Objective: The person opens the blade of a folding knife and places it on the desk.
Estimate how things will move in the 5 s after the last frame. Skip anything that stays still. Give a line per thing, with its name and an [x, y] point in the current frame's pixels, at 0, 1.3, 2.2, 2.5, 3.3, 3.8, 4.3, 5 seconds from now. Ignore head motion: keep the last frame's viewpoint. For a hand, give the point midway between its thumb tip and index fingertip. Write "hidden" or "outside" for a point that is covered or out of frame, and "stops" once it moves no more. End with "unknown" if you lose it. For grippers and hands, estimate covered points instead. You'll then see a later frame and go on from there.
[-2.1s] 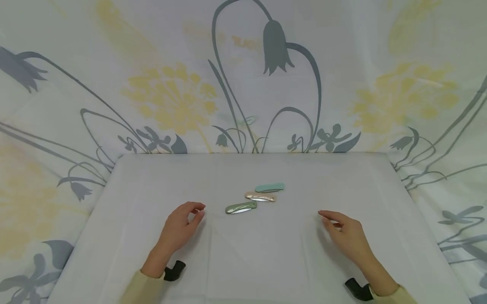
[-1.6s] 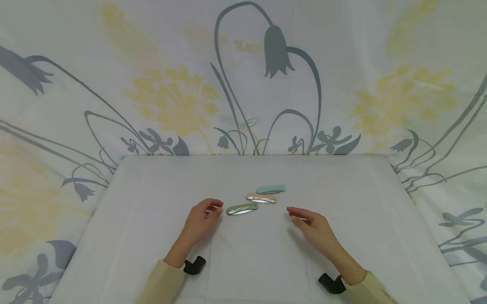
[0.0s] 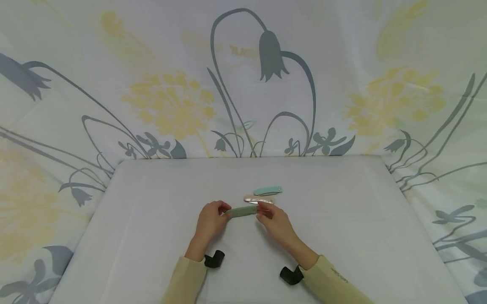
olive green folding knife: [242, 211] [252, 209] [250, 209] [249, 210] [248, 207] [248, 209] [248, 209] [250, 215]
left hand: [233, 211] [250, 220] [254, 220] [252, 221] [250, 220] [247, 222] [236, 216] [233, 212]
right hand: [259, 209] [262, 201] [256, 211] [257, 210] [257, 212] [262, 213] [269, 215] [272, 224]

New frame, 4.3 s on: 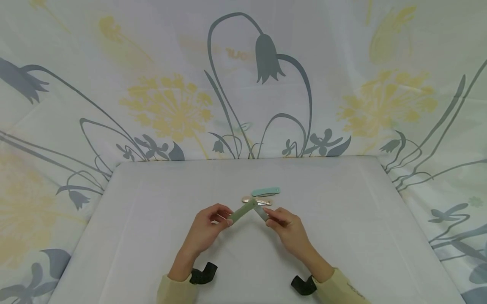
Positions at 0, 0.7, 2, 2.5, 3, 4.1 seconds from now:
olive green folding knife: [246, 209] [248, 216] [255, 223] [254, 221] [254, 222] [257, 224]
left hand: [235, 217] [231, 213] [237, 220] [236, 220] [236, 221] [239, 204]
right hand: [267, 216] [269, 224] [282, 225] [282, 223] [281, 222] [277, 206]

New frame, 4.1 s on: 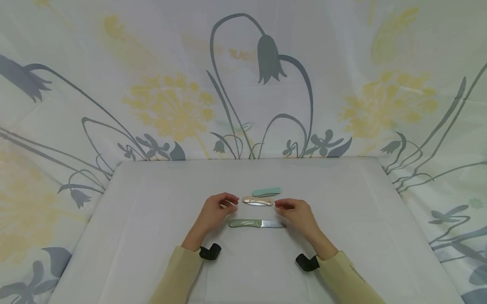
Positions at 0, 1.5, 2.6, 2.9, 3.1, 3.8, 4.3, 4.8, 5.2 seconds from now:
pale pink folding knife: [258, 201] [260, 202] [261, 216] [261, 216] [261, 211] [262, 207] [260, 208] [259, 203] [256, 203]
left hand: [240, 203] [249, 201] [254, 218] [255, 221] [254, 217] [257, 214] [254, 213] [255, 210] [252, 208]
right hand: [278, 207] [275, 202] [276, 208] [276, 205] [273, 204] [264, 211] [265, 213] [264, 207] [267, 206]

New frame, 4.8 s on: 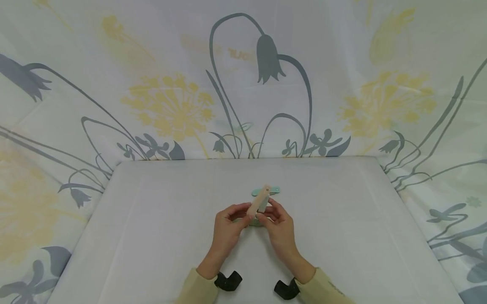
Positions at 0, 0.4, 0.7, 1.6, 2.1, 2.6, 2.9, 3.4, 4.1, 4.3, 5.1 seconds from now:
pale pink folding knife: [259, 202] [256, 202] [253, 200] [253, 207] [254, 218] stops
left hand: [254, 209] [252, 208] [248, 207] [241, 215] [239, 222] [238, 215] [237, 210] [237, 211] [235, 210] [235, 207] [253, 192]
right hand: [263, 206] [266, 205] [271, 205] [279, 211] [281, 215] [280, 215] [280, 213] [279, 214] [280, 210] [282, 205] [279, 189]

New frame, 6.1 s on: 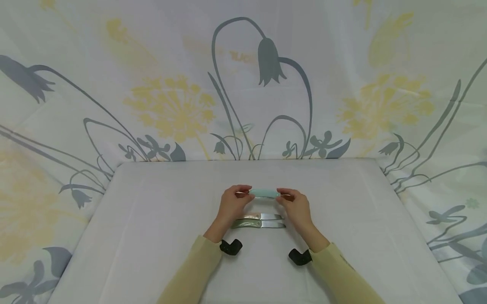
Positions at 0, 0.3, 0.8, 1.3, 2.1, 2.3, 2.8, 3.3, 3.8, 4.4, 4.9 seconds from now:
mint blue folding knife: [264, 193] [264, 199] [264, 215] [264, 215] [265, 216] [264, 218] [260, 215] [261, 208] [254, 206] [255, 210] [256, 219]
left hand: [254, 192] [255, 198] [258, 219] [261, 224] [261, 227] [260, 228] [256, 225] [258, 219] [245, 216] [239, 213] [239, 218]
right hand: [279, 193] [279, 198] [278, 207] [267, 219] [267, 222] [267, 225] [268, 221] [271, 213] [274, 214] [278, 216] [279, 220]

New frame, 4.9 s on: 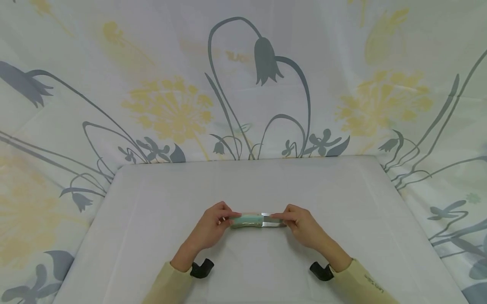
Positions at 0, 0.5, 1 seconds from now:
mint blue folding knife: [256, 219] [257, 211] [255, 206]
left hand: [239, 218] [239, 210] [237, 205]
right hand: [279, 219] [282, 211] [280, 203]

